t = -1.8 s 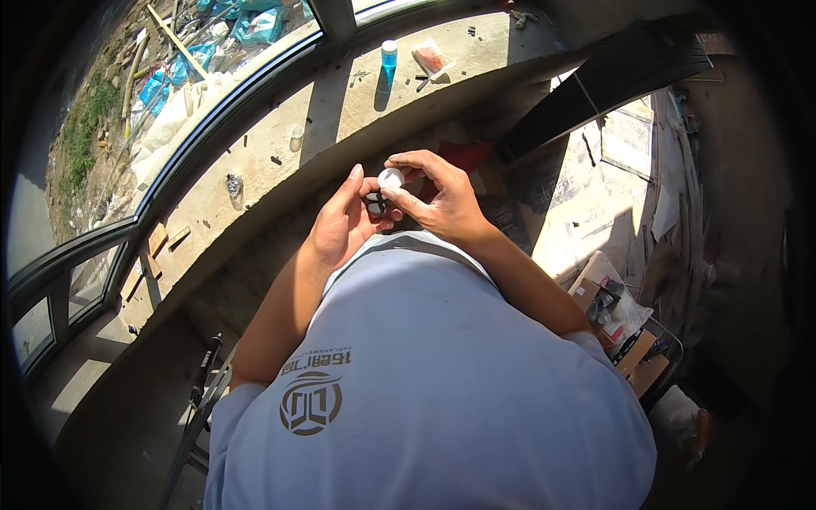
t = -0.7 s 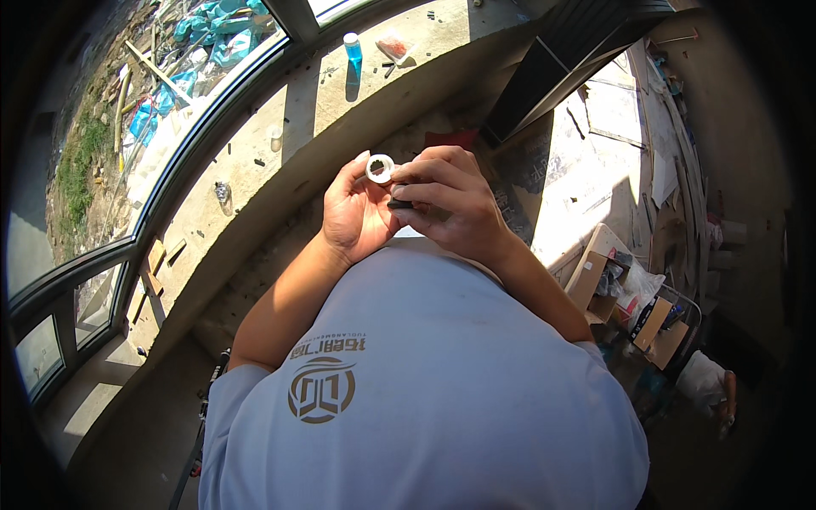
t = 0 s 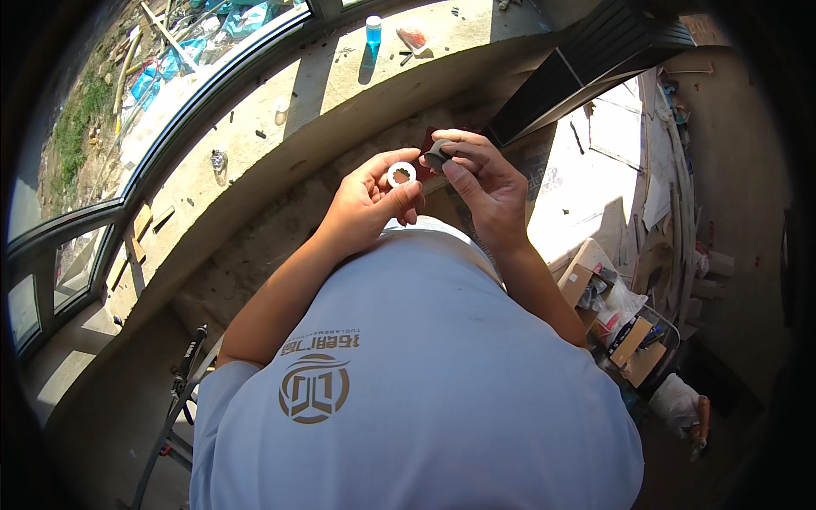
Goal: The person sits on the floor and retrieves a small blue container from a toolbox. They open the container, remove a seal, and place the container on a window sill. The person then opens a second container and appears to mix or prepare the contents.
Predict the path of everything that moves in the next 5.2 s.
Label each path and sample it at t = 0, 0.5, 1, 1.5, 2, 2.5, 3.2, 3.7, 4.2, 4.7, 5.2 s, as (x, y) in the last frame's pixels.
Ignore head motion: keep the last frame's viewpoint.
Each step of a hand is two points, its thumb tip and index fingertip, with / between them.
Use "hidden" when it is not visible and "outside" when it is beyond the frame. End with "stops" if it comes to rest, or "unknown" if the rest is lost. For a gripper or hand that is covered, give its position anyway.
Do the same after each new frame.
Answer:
white plastic ring collar: (402, 175) (418, 179) (430, 175) (432, 173) (438, 175) (432, 179) (433, 184) (434, 182) (450, 198) (461, 234) (465, 245)
black rubber bulb: (437, 157) (436, 181) (445, 180) (449, 176) (457, 177) (445, 190) (445, 189) (439, 190) (447, 210) (461, 233) (462, 245)
left hand: (416, 187)/(417, 161) (428, 200)/(435, 169) (425, 193)/(440, 160) (433, 187)/(441, 160) (437, 188)/(447, 160) (434, 187)/(445, 167) (432, 197)/(446, 173) (429, 199)/(446, 172) (438, 221)/(460, 187) (445, 259)/(468, 212) (443, 268)/(467, 230)
right hand: (447, 170)/(443, 145) (444, 190)/(436, 165) (449, 193)/(452, 170) (451, 188)/(453, 163) (460, 188)/(462, 166) (446, 203)/(447, 185) (445, 199)/(450, 179) (446, 205)/(448, 180) (446, 219)/(460, 178) (450, 230)/(472, 219) (457, 246)/(469, 246)

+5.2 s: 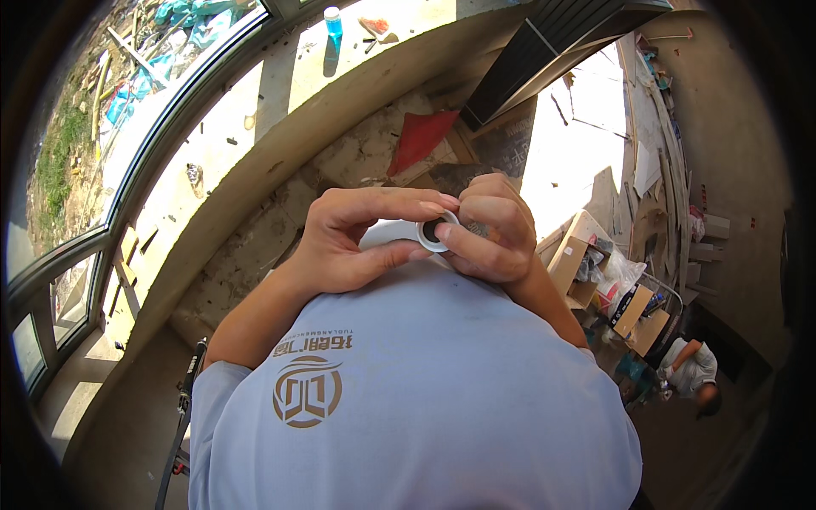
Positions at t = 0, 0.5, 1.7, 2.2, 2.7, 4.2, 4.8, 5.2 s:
white plastic ring collar: (437, 231) (436, 227) (441, 230) (424, 176) (424, 171) (420, 164) (416, 167) (411, 163)
black rubber bulb: (433, 231) (431, 227) (439, 227) (423, 172) (421, 171) (417, 162) (414, 166) (410, 161)
left hand: (416, 258)/(436, 214) (419, 259)/(438, 209) (423, 259)/(444, 209) (426, 210)/(423, 158) (425, 203)/(419, 160) (420, 189)/(421, 145) (415, 192)/(414, 149) (424, 193)/(407, 139)
right hand: (430, 232)/(440, 232) (435, 233)/(438, 232) (440, 227)/(457, 222) (436, 185)/(424, 167) (426, 172)/(416, 153) (424, 163)/(423, 146) (422, 170)/(423, 150) (421, 163)/(419, 148)

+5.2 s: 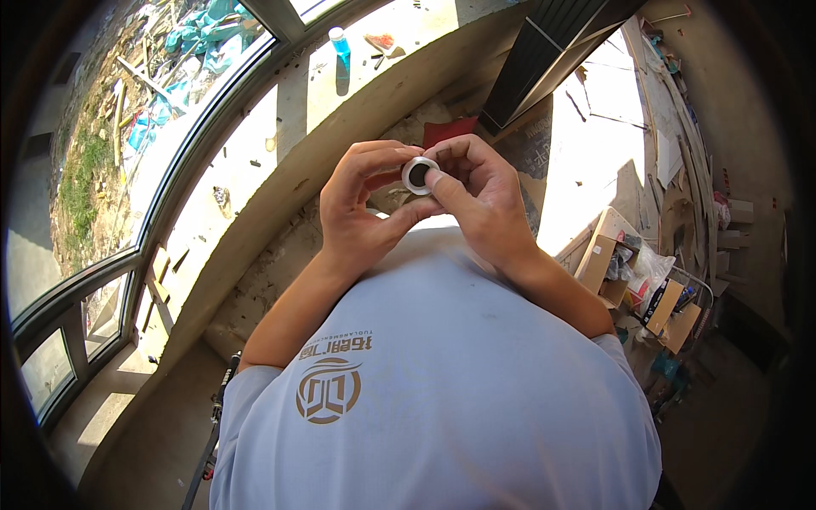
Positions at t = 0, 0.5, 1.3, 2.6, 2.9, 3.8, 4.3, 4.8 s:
left hand: (435, 204)/(414, 154) (435, 198)/(429, 152) (433, 206)/(418, 155) (431, 205)/(423, 165) (428, 205)/(419, 164) (420, 204)/(415, 154) (421, 203)/(428, 160) (418, 197)/(429, 157)

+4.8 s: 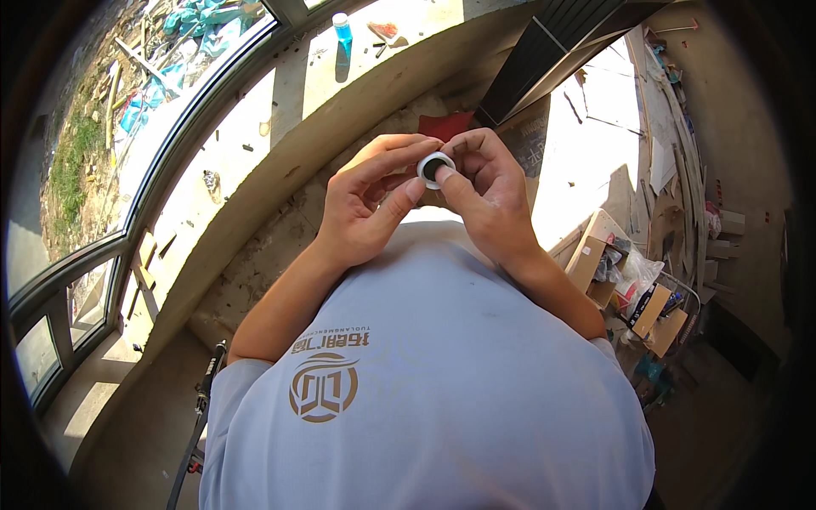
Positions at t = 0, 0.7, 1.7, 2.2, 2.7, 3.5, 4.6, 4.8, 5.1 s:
black rubber bulb: (433, 168) (436, 162) (432, 161) (421, 165) (429, 166) (427, 168) (433, 167) (434, 165) (418, 160)
left hand: (419, 186)/(433, 147) (431, 181)/(440, 138) (421, 178)/(433, 137) (399, 163)/(416, 138) (419, 182)/(437, 137) (416, 182)/(441, 140) (418, 173)/(445, 137) (422, 177)/(446, 137) (426, 181)/(427, 143)
right hand: (442, 171)/(440, 152) (443, 162)/(448, 153) (446, 171)/(443, 147) (426, 176)/(428, 149) (435, 170)/(438, 152) (434, 169)/(439, 155) (437, 170)/(441, 153) (437, 164)/(441, 154) (450, 158)/(438, 136)

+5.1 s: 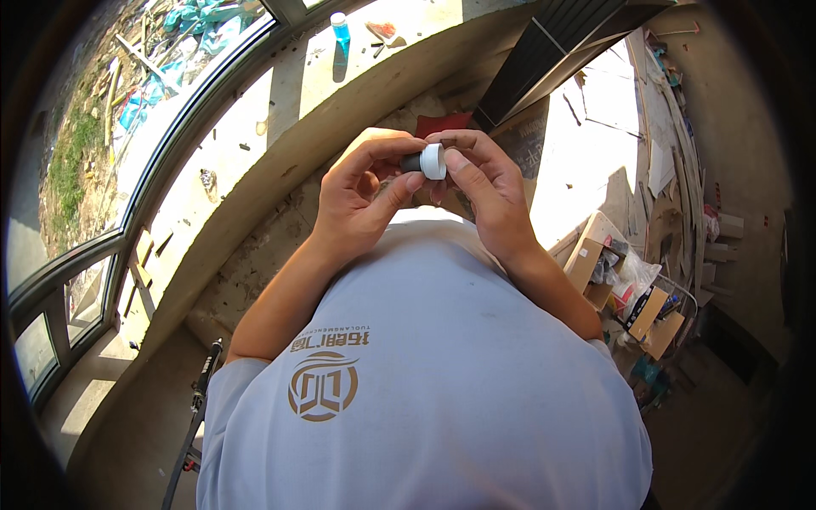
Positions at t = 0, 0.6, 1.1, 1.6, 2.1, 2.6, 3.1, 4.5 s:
white plastic ring collar: (433, 161) (441, 174) (437, 169) (432, 171) (427, 173) (383, 162) (391, 158) (305, 92)
black rubber bulb: (412, 162) (418, 174) (413, 171) (405, 169) (400, 173) (383, 160) (389, 158) (292, 98)
left hand: (419, 183)/(421, 144) (421, 193)/(424, 162) (414, 193)/(417, 149) (406, 185)/(409, 153) (404, 191)/(406, 151) (356, 155)/(394, 135) (358, 156)/(398, 140) (308, 99)/(299, 95)
right hand: (444, 161)/(433, 138) (441, 195)/(435, 147) (438, 189)/(429, 141) (425, 199)/(426, 145) (429, 195)/(426, 148) (406, 209)/(424, 135) (405, 203)/(417, 138) (392, 121)/(396, 102)

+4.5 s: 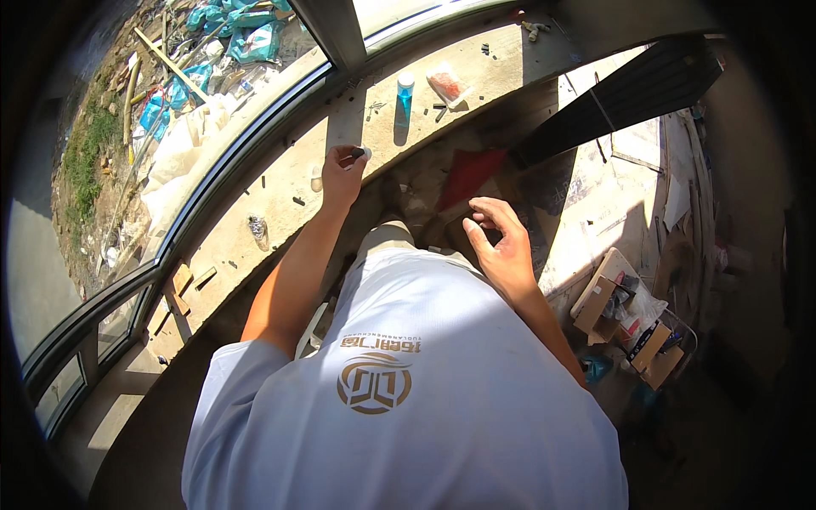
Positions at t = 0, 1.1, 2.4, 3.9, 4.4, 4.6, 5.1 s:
white plastic ring collar: (365, 153) (328, 134) stops
black rubber bulb: (352, 158) (329, 135) stops
small blue bottle: (404, 93) (406, 93) (380, 171) (357, 186) (330, 189) (323, 192) (295, 184)
white bottle cap: (405, 79) (410, 85) (356, 164) (351, 147) (369, 154) (371, 142) (429, 116)
left hand: (365, 157)/(355, 149) (361, 165)/(355, 143) (407, 192)/(405, 165) (385, 216)/(384, 195) (369, 209)/(351, 199) (363, 207)/(344, 198) (322, 197)/(308, 175)
right hand: (467, 225)/(471, 204) (406, 98)/(414, 86) (382, 187)/(370, 152) (383, 157)/(370, 138) (408, 114)/(368, 136) (391, 150)/(371, 129) (422, 121)/(434, 107)

